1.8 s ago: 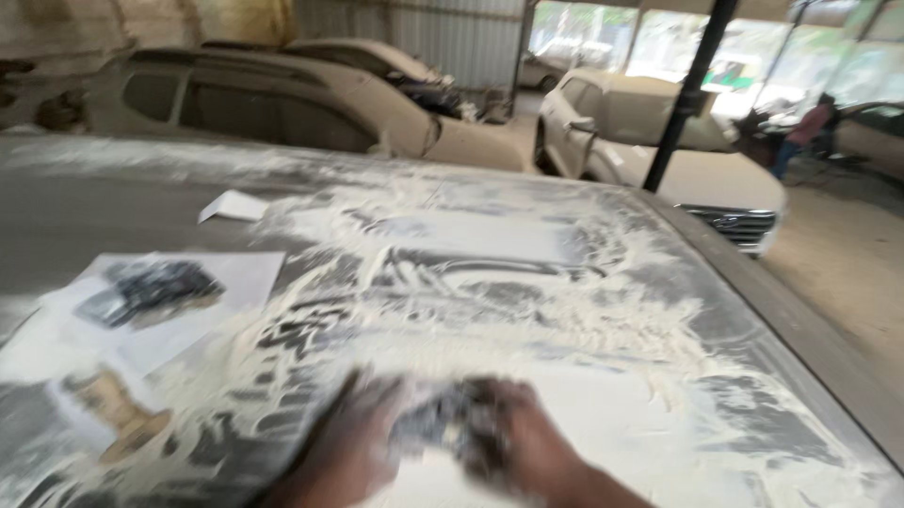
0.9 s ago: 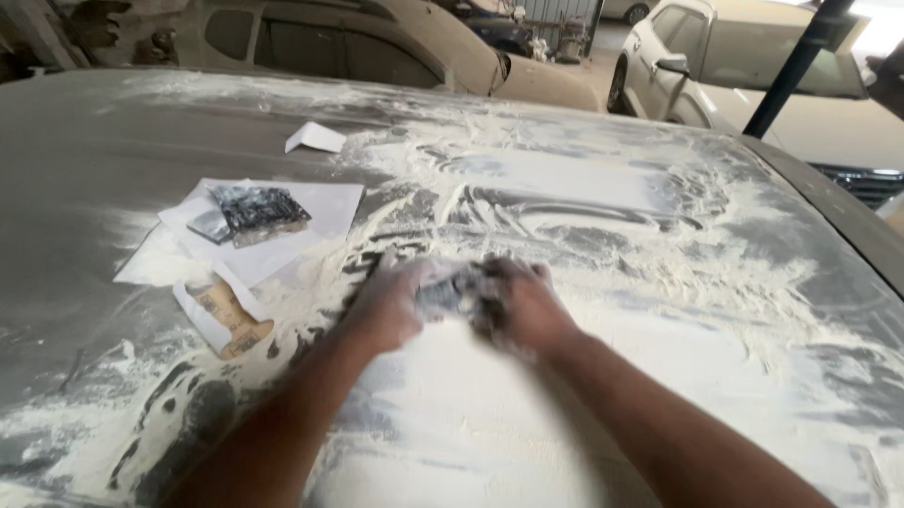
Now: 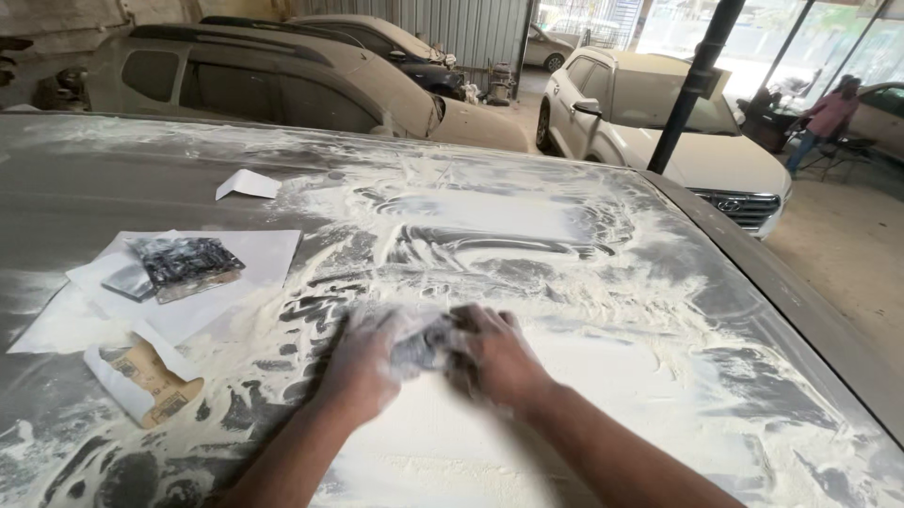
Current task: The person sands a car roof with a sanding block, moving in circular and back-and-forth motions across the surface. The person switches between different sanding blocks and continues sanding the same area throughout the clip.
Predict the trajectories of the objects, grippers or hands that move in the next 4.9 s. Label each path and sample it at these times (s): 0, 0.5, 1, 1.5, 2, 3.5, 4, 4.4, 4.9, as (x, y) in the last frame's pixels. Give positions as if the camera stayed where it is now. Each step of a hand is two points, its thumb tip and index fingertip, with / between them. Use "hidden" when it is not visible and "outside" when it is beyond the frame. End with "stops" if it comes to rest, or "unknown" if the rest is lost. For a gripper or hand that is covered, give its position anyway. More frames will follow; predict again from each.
sanding block wrapped in sandpaper: (427, 346) (453, 428) (484, 404) (501, 337) (515, 388) (744, 375) (722, 369) (671, 385) (608, 444)
left hand: (421, 379)/(419, 328) (451, 433)/(461, 371) (466, 419)/(480, 368) (492, 368)/(480, 314) (500, 420)/(508, 358) (607, 438)/(569, 367) (406, 372)/(345, 330) (615, 432)/(555, 375) outside/(604, 406)
right hand: (463, 386)/(448, 356) (495, 448)/(479, 416) (517, 389)/(510, 368) (532, 375)/(512, 356) (545, 401)/(527, 374) (768, 413)/(797, 377) (749, 404)/(777, 374) (698, 426)/(728, 366) (614, 493)/(640, 373)

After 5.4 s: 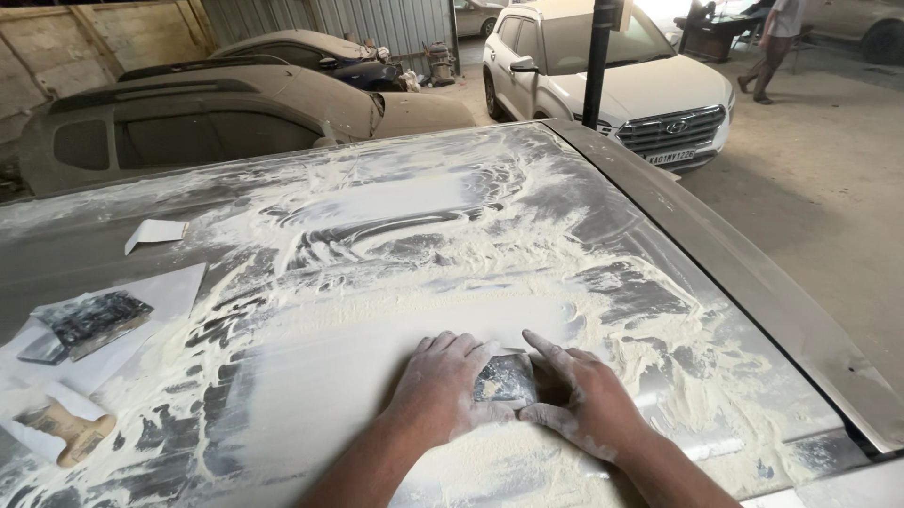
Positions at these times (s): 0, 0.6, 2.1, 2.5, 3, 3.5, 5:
sanding block wrapped in sandpaper: (504, 378) (500, 380) (542, 316) (533, 324) (494, 339) (489, 350) (667, 347)
left hand: (513, 424)/(486, 350) (514, 413)/(486, 357) (558, 340)/(529, 312) (544, 350)/(519, 316) (487, 389)/(472, 279) (488, 389)/(476, 322) (390, 384)/(336, 342)
right hand: (522, 423)/(525, 327) (528, 366)/(522, 344) (552, 361)/(538, 313) (548, 364)/(537, 323) (524, 375)/(501, 309) (514, 384)/(489, 317) (696, 372)/(686, 323)

